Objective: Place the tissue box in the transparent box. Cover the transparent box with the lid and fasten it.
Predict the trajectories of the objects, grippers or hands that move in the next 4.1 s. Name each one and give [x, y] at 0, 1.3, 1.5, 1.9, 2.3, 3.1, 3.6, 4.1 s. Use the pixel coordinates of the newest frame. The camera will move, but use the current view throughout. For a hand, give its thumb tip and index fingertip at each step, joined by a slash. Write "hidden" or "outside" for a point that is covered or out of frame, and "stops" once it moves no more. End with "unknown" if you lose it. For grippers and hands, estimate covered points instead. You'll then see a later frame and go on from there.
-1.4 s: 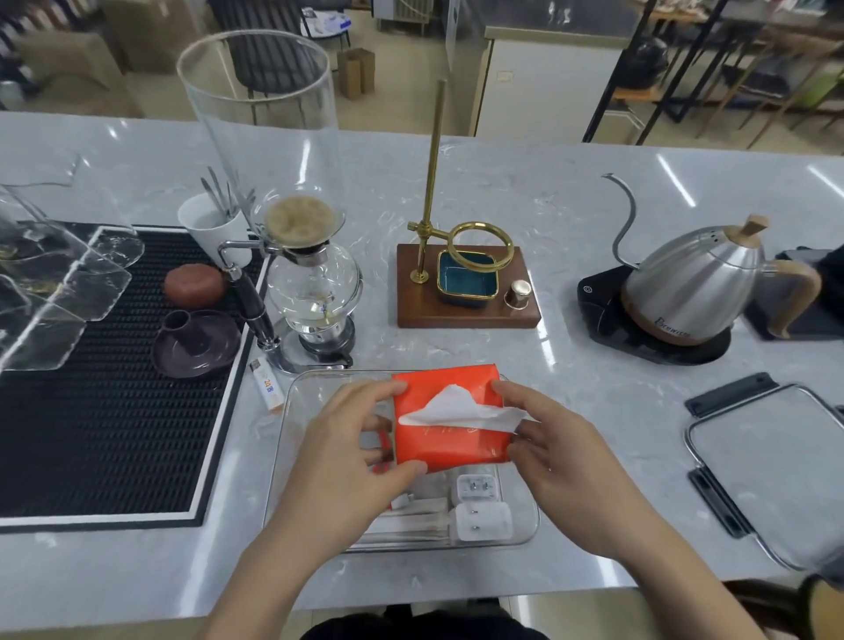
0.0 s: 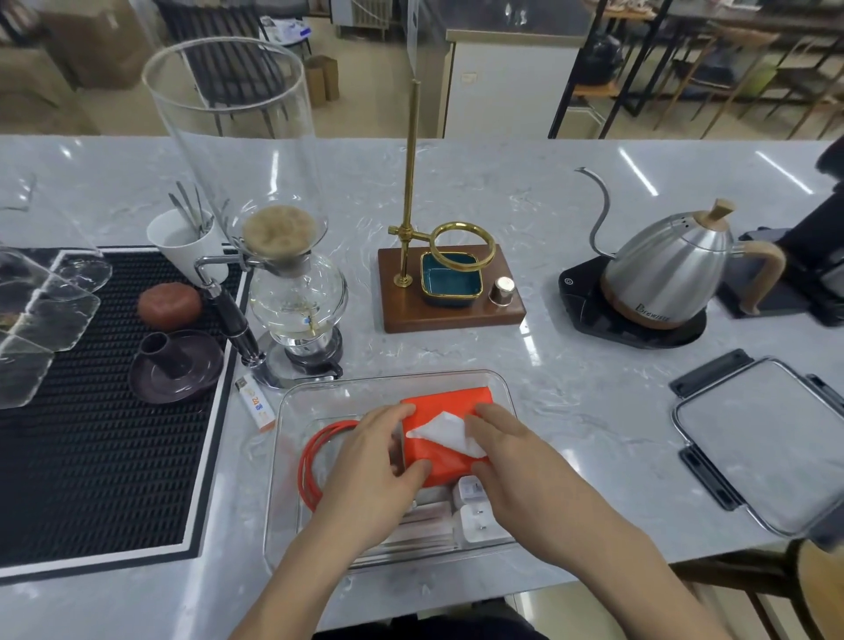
left hand: [426, 458]/[417, 398] [429, 463]/[429, 416] [432, 464]/[430, 419] [452, 444]/[454, 406] [563, 439]/[562, 406] [778, 505]/[769, 468] [799, 519]/[772, 469] [802, 523]/[773, 471]
right hand: [485, 460]/[462, 450] [489, 457]/[461, 440] [483, 449]/[462, 442] [491, 447]/[495, 397] [598, 459]/[608, 406] [838, 528]/[832, 482] [843, 520]/[818, 482] [826, 520]/[816, 475]

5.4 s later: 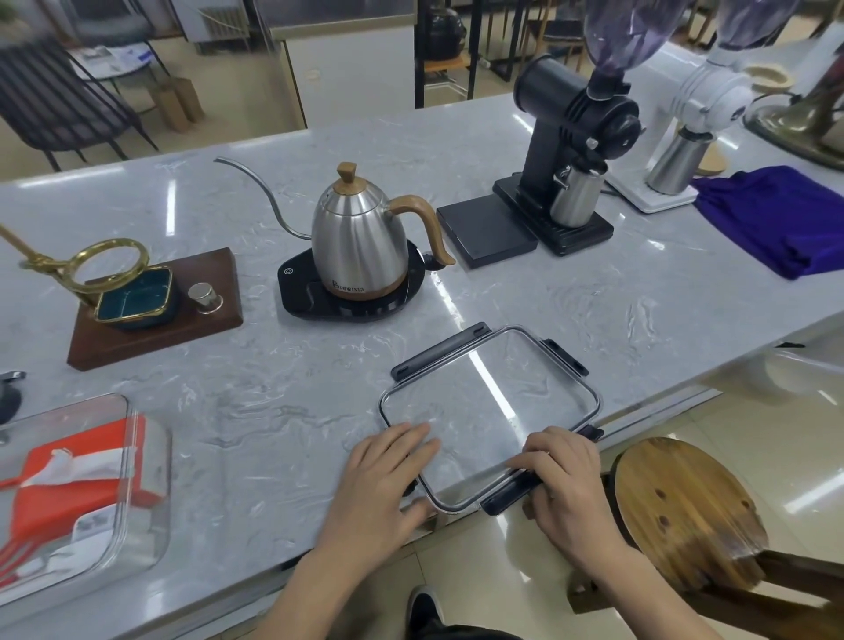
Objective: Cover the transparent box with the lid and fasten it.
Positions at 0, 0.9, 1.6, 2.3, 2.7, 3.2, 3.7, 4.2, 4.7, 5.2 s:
clear lid with black latches: [489, 416] [501, 397] [424, 341] [311, 404] [226, 459] [81, 538] outside outside outside [0, 524]
left hand: [433, 502]/[439, 442] [392, 425]/[414, 404] [307, 391]/[313, 396] [143, 438]/[121, 398] outside outside outside outside outside outside
right hand: [549, 479]/[516, 460] [531, 416]/[499, 406] [516, 359]/[566, 294] [436, 367]/[437, 328] [337, 393]/[322, 341] [219, 427]/[198, 383] [109, 447]/[89, 390] [33, 453]/[40, 396] [69, 446]/[76, 403] [60, 468]/[92, 412]

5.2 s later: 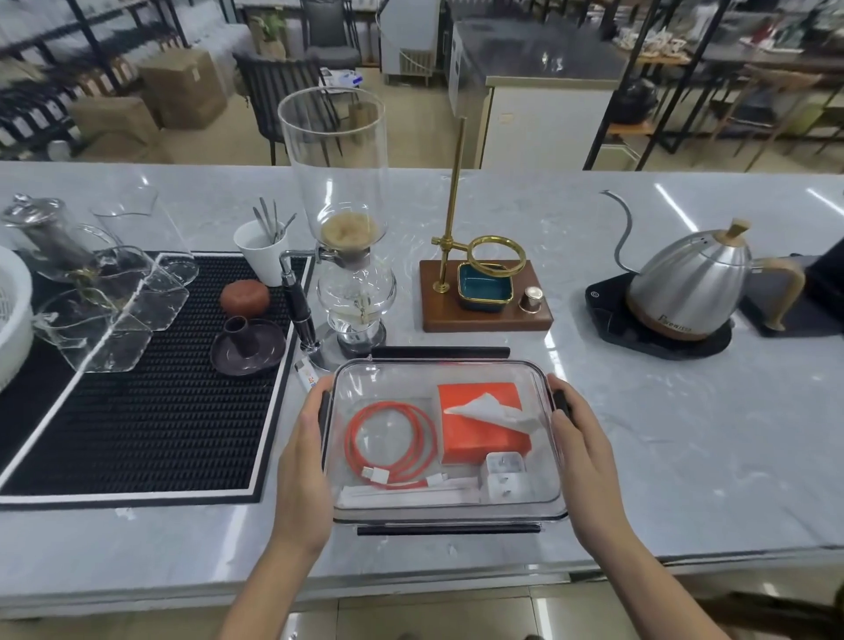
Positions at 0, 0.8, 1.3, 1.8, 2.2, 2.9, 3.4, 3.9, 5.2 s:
clear lid with black latches: [443, 439] [443, 427] [440, 428] [440, 431] [439, 432] [439, 432] [440, 432] [440, 431] [445, 421]
left hand: [308, 411]/[333, 375] [324, 399]/[331, 365] [338, 404]/[331, 366] [336, 405]/[336, 375] [337, 405]/[337, 374] [336, 415]/[323, 381] [343, 411]/[315, 390] [343, 409]/[297, 403] [433, 512]/[415, 438]
right hand: [558, 413]/[548, 375] [554, 395]/[543, 364] [550, 395]/[541, 366] [544, 406]/[538, 372] [545, 408]/[543, 372] [540, 412]/[555, 376] [540, 413]/[556, 391] [539, 413]/[564, 394] [485, 505]/[505, 419]

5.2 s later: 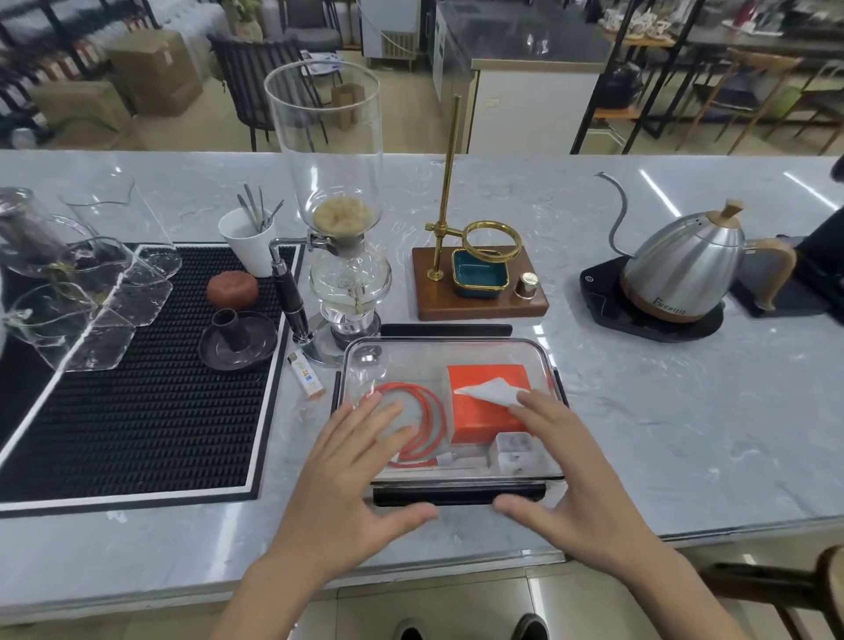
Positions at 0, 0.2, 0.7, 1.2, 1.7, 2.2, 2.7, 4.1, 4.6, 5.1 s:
left hand: [439, 502]/[417, 428] [441, 512]/[417, 430] [441, 505]/[418, 431] [425, 424]/[416, 386] [432, 346]/[426, 316] [433, 349]/[420, 309] [453, 356]/[423, 309] [458, 358]/[428, 320] [456, 357]/[428, 320] [430, 332]/[417, 312]
right hand: [492, 493]/[508, 406] [483, 509]/[503, 410] [482, 498]/[501, 415] [496, 428]/[497, 376] [475, 340]/[484, 310] [465, 348]/[478, 306] [460, 346]/[474, 305] [460, 344]/[471, 316] [456, 335]/[463, 338] [494, 318]/[488, 322]

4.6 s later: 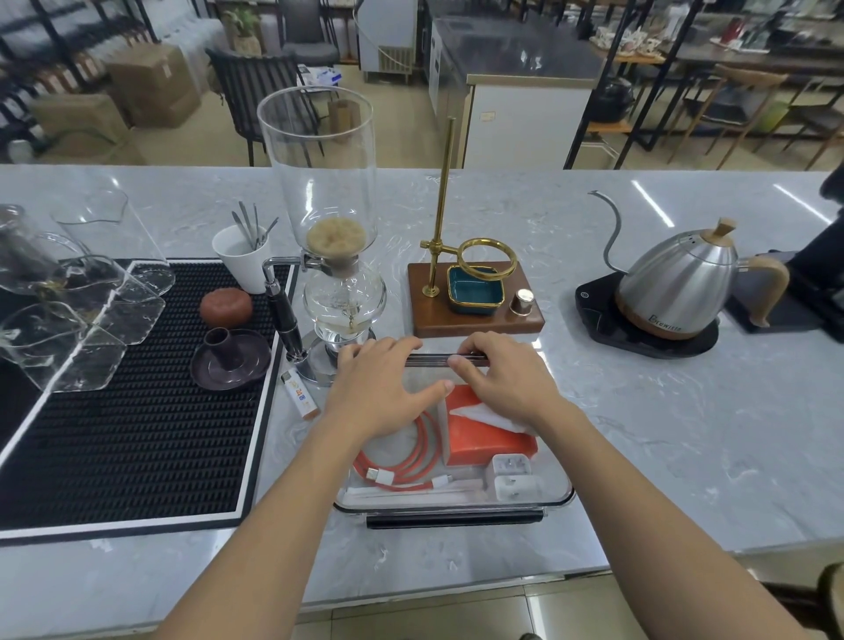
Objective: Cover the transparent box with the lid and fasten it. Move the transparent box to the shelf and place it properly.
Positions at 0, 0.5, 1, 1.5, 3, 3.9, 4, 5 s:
orange tissue pack: [487, 425] [487, 425] [487, 425] [487, 425] [532, 429] [369, 532] [308, 577] hidden
transparent plastic box: [451, 439] [451, 439] [451, 439] [448, 438] [516, 469] [346, 633] outside hidden
clear lid with black latches: [451, 433] [450, 433] [450, 433] [449, 432] [492, 464] [335, 598] outside hidden
left hand: [451, 378]/[423, 339] [424, 354]/[411, 332] [317, 403]/[318, 401] [341, 397]/[314, 443] [386, 478]/[377, 537] outside outside unknown
right hand: [451, 355]/[458, 357] [489, 337]/[483, 342] [572, 391]/[570, 390] [546, 395]/[556, 430] [558, 391]/[575, 417] [395, 451]/[424, 469] [342, 478]/[377, 491] outside

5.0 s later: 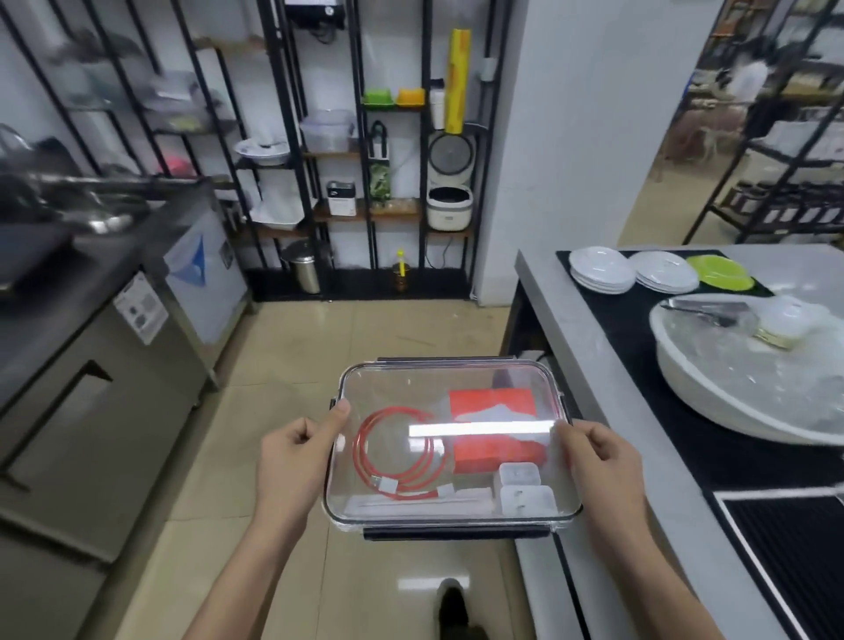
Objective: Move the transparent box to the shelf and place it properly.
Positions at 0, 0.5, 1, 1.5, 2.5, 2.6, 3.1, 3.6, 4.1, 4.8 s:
orange tissue pack: [496, 429] [462, 260] [390, 186] [340, 138] [330, 91] [327, 91] [322, 91] [324, 89] [330, 92] [332, 90]
transparent plastic box: [451, 447] [432, 276] [369, 197] [322, 148] [317, 97] [315, 97] [311, 95] [314, 93] [319, 96] [321, 94]
clear lid with black latches: [451, 442] [431, 277] [369, 198] [323, 149] [318, 100] [316, 99] [314, 97] [317, 95] stops
left hand: [347, 402]/[313, 456] [356, 261]/[356, 285] [316, 190]/[327, 178] [271, 133]/[278, 129] [305, 121]/[293, 92] [301, 123]/[291, 96] [296, 106]/[285, 85] [302, 104]/[293, 91] [308, 102]/[295, 83] [303, 102]/[301, 99]
right hand: [556, 433]/[556, 450] [500, 267]/[494, 274] [420, 199]/[410, 192] [365, 149]/[369, 144] [330, 105]/[341, 83] [326, 103]/[337, 80] [322, 114]/[337, 93] [320, 100]/[337, 86] [334, 114]/[351, 99] [340, 107]/[344, 95]

